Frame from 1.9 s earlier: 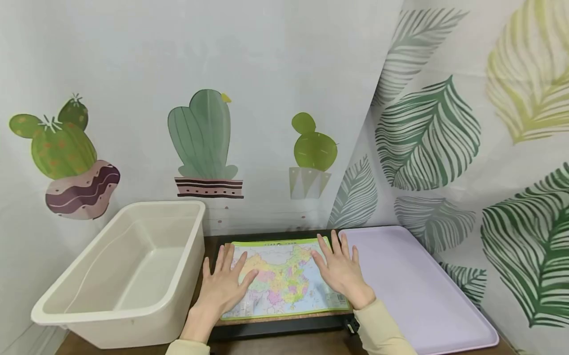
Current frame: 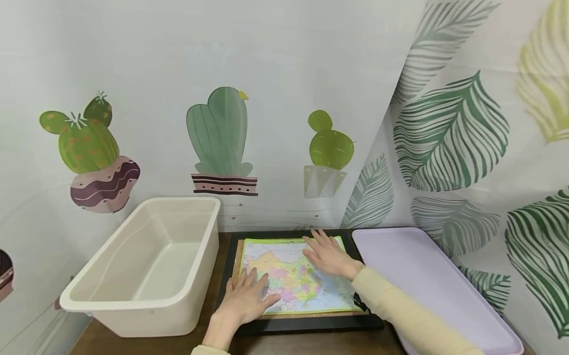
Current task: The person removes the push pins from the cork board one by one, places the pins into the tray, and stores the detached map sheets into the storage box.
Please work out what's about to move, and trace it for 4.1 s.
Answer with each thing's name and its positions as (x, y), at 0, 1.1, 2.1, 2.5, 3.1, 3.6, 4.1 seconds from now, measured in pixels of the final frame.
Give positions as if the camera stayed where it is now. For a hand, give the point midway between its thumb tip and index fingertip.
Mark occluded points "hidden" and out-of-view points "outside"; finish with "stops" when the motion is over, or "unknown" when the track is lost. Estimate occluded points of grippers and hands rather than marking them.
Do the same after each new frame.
right hand: (305, 245) (298, 237) (293, 243) stops

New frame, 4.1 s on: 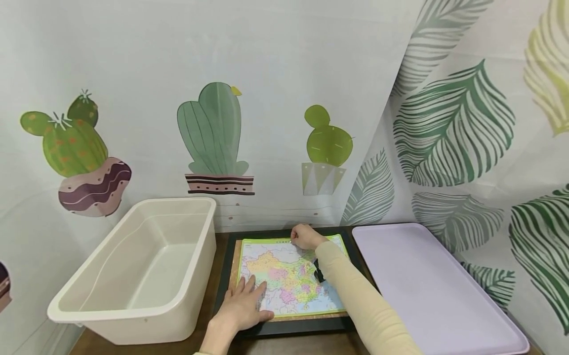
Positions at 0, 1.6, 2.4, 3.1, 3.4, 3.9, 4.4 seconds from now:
small silver push pin: hidden hidden (295, 237) (316, 244) (333, 247) (364, 254) (391, 259)
right hand: (293, 243) (293, 240) (296, 238) (318, 246) (335, 250) (368, 256) (393, 260)

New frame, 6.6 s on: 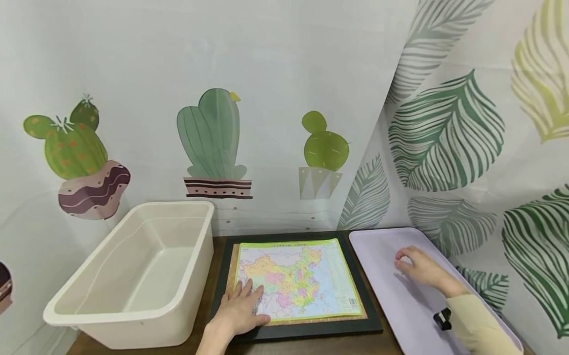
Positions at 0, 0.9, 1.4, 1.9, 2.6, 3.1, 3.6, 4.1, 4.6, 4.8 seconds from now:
green-bordered map sheet: (294, 280) (294, 280) (294, 280) (294, 280) (294, 280) (295, 279) (293, 277) (294, 274) (300, 265) (303, 262)
right hand: (397, 263) (362, 245) (349, 249) (347, 249) (344, 253) (344, 254) (342, 247) (342, 241) (350, 236) (354, 233)

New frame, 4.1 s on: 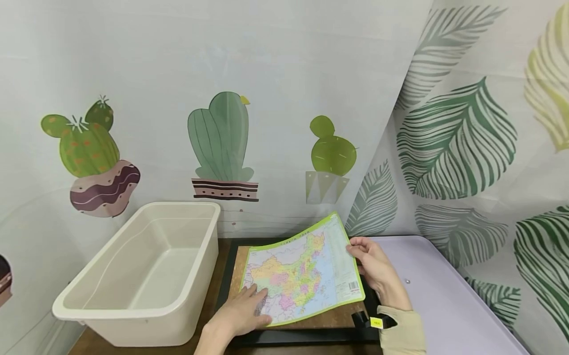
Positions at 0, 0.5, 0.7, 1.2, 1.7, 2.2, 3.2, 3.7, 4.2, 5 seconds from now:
green-bordered map sheet: (299, 277) (305, 269) (308, 266) (309, 252) (302, 238) (292, 229) (243, 229) (222, 234) (203, 241) (186, 251)
left hand: (271, 306) (259, 295) (252, 293) (223, 291) (167, 300) (140, 305) (142, 319) stops
right hand: (348, 246) (356, 241) (360, 239) (367, 235) (368, 231) (364, 228) (319, 228) (291, 221) (263, 215) (229, 220)

